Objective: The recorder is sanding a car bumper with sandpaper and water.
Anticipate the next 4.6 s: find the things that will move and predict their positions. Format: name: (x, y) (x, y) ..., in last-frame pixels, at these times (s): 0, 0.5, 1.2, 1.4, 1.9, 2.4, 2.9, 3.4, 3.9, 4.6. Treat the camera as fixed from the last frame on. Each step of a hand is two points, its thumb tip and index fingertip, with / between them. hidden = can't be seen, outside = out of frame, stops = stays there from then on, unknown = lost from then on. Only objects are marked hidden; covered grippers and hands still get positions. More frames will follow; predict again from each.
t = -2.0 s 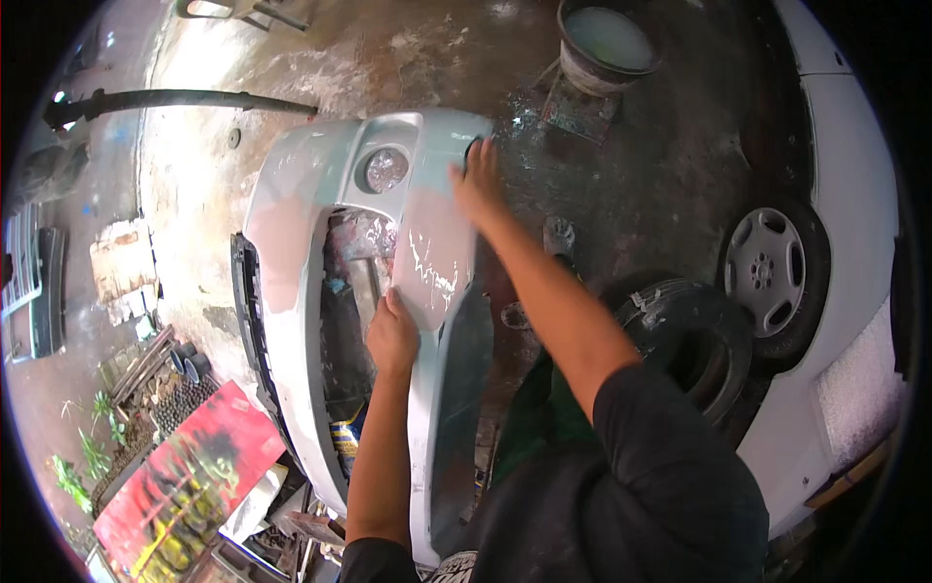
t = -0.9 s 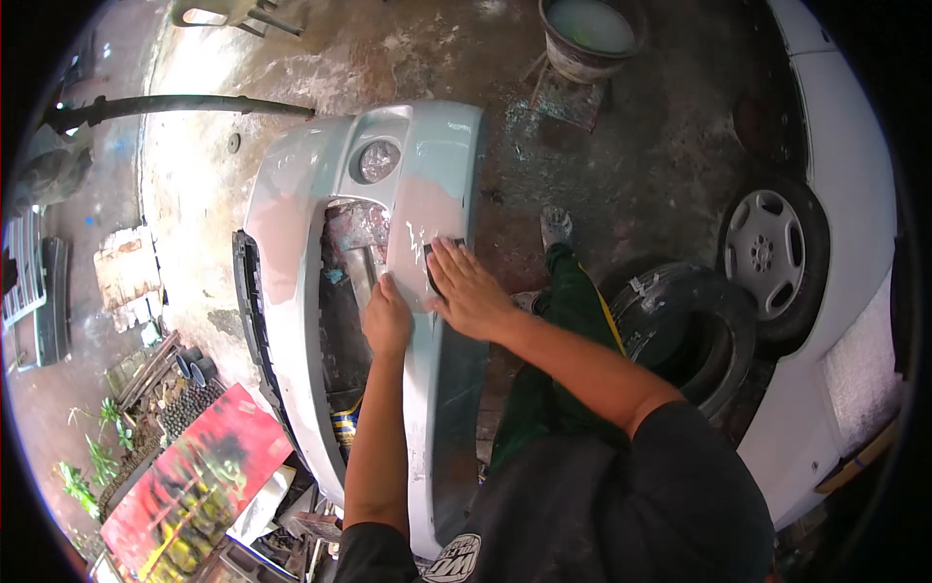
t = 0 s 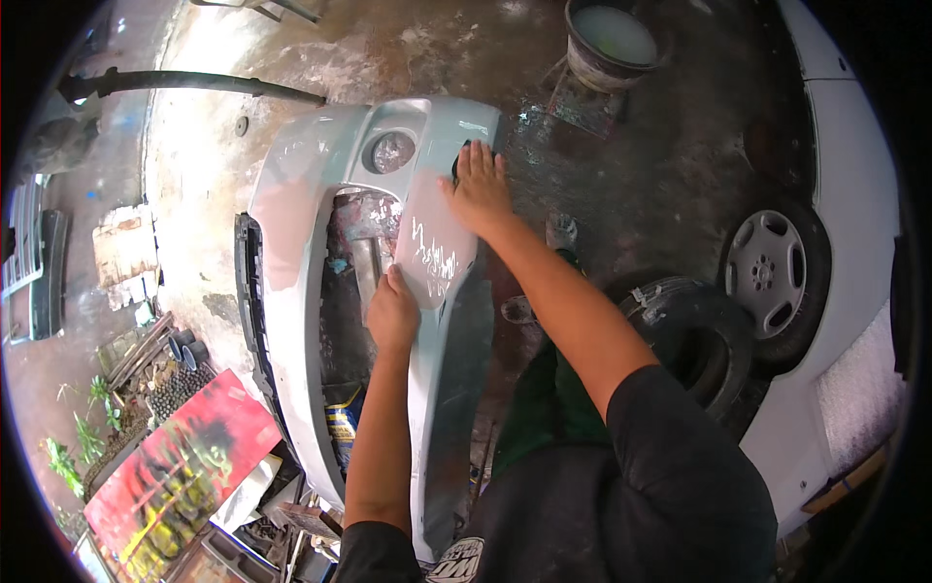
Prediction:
dark folded sandpaper: (465, 160) (446, 262) (436, 172) hidden hidden hidden hidden hidden hidden hidden
left hand: (394, 267)/(396, 278) (397, 266)/(398, 275) (394, 359)/(396, 361) (396, 361)/(399, 364) (397, 359)/(389, 356) (384, 436)/(367, 429) (398, 504)/(388, 503) (394, 488)/(389, 483) (405, 503)/(389, 497) (409, 502)/(388, 493)
right hand: (441, 176)/(469, 142) (429, 289)/(442, 240) (430, 208)/(421, 175) (423, 299)/(407, 265) (425, 352)/(405, 343) (422, 380)/(404, 372) (402, 492)/(398, 478) (447, 415)/(404, 402) (418, 315)/(391, 284) (400, 470)/(386, 444)

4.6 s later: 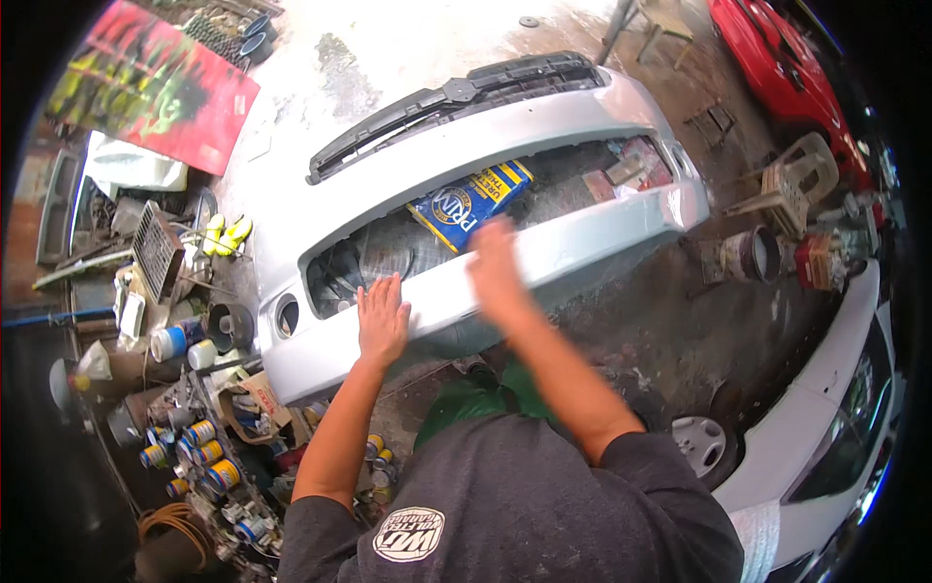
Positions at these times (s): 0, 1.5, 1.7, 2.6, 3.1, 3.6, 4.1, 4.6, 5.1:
dark folded sandpaper: hidden (471, 295) (558, 258) (562, 242) (451, 370) (376, 321) (389, 331) (350, 344) (468, 263)
left hand: (404, 310)/(391, 280) (389, 301)/(376, 271) (389, 300)/(377, 271) (390, 301)/(377, 271) (422, 356)/(427, 330) (425, 316)/(385, 309) (438, 318)/(400, 313) (371, 336)/(342, 334) (506, 273)/(470, 253)
right hand: (465, 269)/(482, 240) (445, 318)/(475, 281) (501, 282)/(537, 257) (528, 259)/(564, 240) (454, 358)/(437, 354) (537, 230)/(537, 211) (522, 236)/(518, 217) (482, 314)/(458, 298) (539, 223)/(533, 204)

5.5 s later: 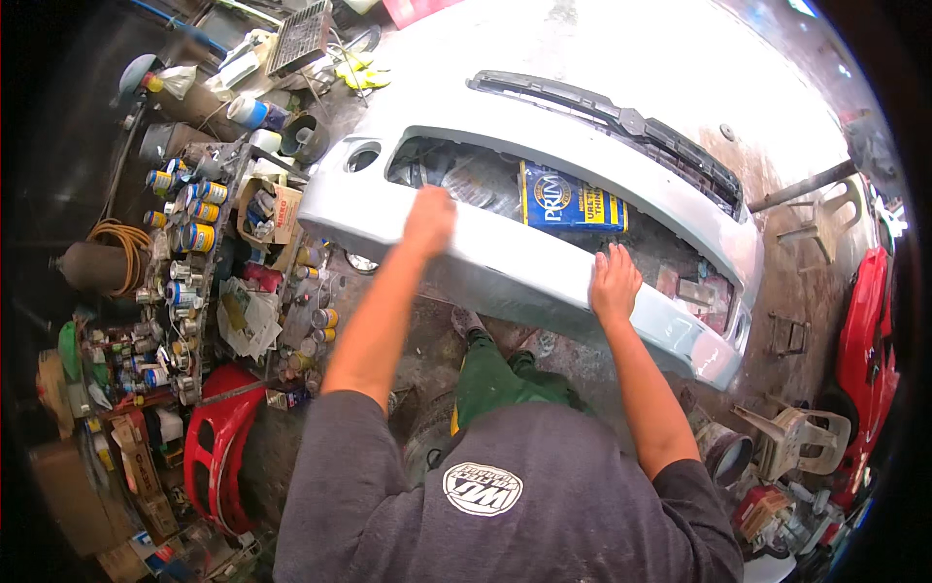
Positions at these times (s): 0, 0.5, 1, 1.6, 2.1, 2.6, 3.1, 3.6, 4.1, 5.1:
dark folded sandpaper: (432, 223) (334, 209) (341, 223) (393, 220) (368, 212) (332, 214) (317, 210) (340, 182) (329, 210) (350, 220)
left hand: (453, 210)/(449, 209) (350, 212)/(329, 200) (368, 215)/(342, 213) (398, 223)/(375, 206) (380, 216)/(360, 203) (350, 213)/(330, 208) (330, 202)/(319, 206) (346, 193)/(339, 179) (334, 227)/(337, 200) (351, 238)/(357, 207)
right hand: (601, 259)/(613, 247) (588, 248)/(600, 234) (592, 248)/(606, 235) (423, 185)/(444, 192) (419, 187)/(441, 194) (409, 191)/(435, 192) (403, 197)/(427, 197) (402, 202)/(425, 201) (414, 198)/(435, 198) (419, 193)/(436, 202)

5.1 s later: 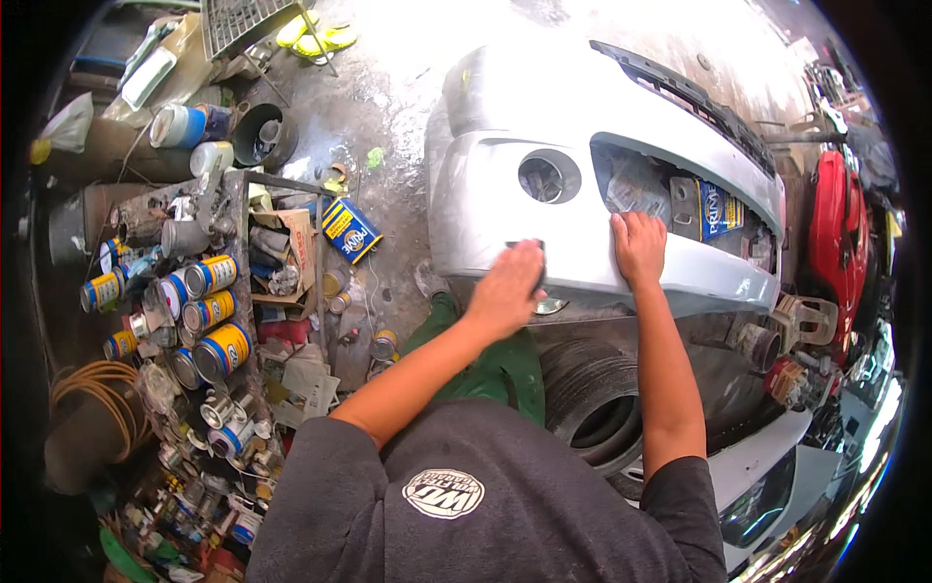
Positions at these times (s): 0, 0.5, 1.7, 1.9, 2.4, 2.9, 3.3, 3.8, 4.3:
dark folded sandpaper: (530, 261) (477, 202) (507, 207) (523, 215) (443, 213) (446, 190) (455, 174) (460, 152) (493, 147)
left hand: (544, 286)/(536, 242) (462, 218)/(480, 196) (492, 241)/(511, 207) (521, 257)/(531, 214) (466, 223)/(439, 202) (473, 199)/(444, 185) (476, 180)/(448, 166) (480, 168)/(456, 146) (512, 175)/(504, 141)

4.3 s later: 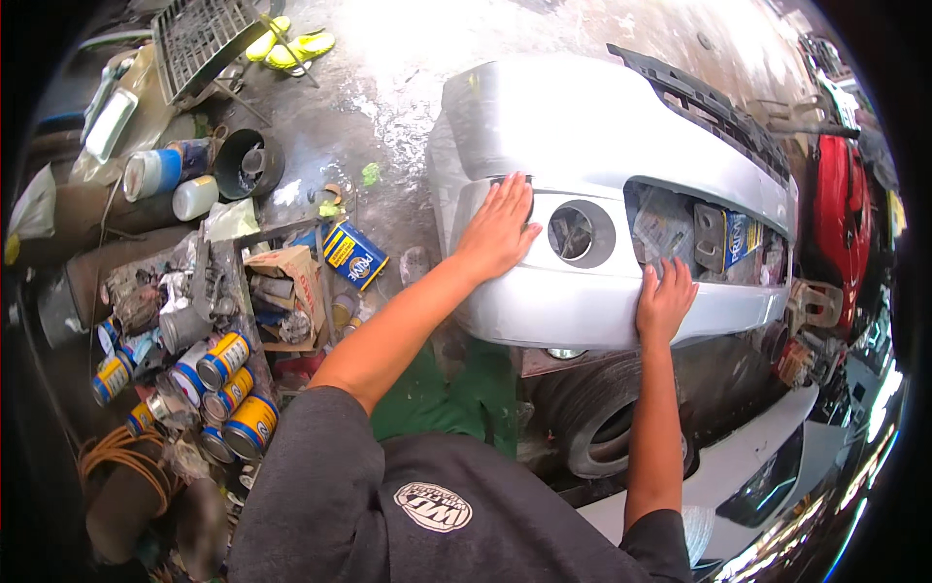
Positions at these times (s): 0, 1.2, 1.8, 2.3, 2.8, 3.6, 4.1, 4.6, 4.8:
dark folded sandpaper: (514, 191) (568, 190) (550, 192) (511, 195) (543, 191) (492, 187) (510, 238) (515, 277) (478, 276)
left hand: (538, 224)/(526, 183) (573, 227)/(586, 193) (552, 231)/(563, 197) (514, 224)/(525, 190) (541, 226)/(553, 192) (501, 222)/(505, 189) (535, 267)/(514, 224) (542, 303)/(513, 263) (506, 296)/(477, 267)

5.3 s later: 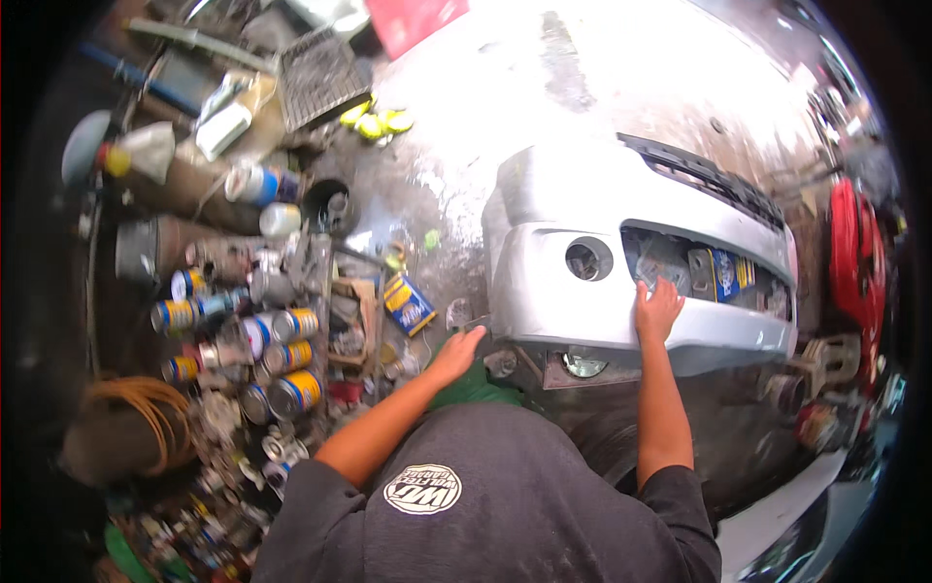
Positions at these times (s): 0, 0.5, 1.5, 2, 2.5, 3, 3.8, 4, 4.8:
dark folded sandpaper: (475, 331) (510, 253) (566, 237) (491, 210) (510, 212) (585, 217) (547, 223) (529, 222) (535, 230)
left hand: (483, 335)/(480, 337) (503, 252)/(503, 253) (542, 201)/(536, 214) (554, 142)/(553, 148) (629, 219)/(639, 230) (646, 243)/(650, 253) (648, 248)/(653, 260) stops
right hand: (643, 287)/(663, 281) (640, 293)/(657, 290) (569, 251)/(581, 241) (493, 221)/(507, 223) (513, 200)/(514, 221) (582, 198)/(585, 223) (547, 212)/(545, 228) (538, 216)/(536, 230) (538, 212)/(539, 230)

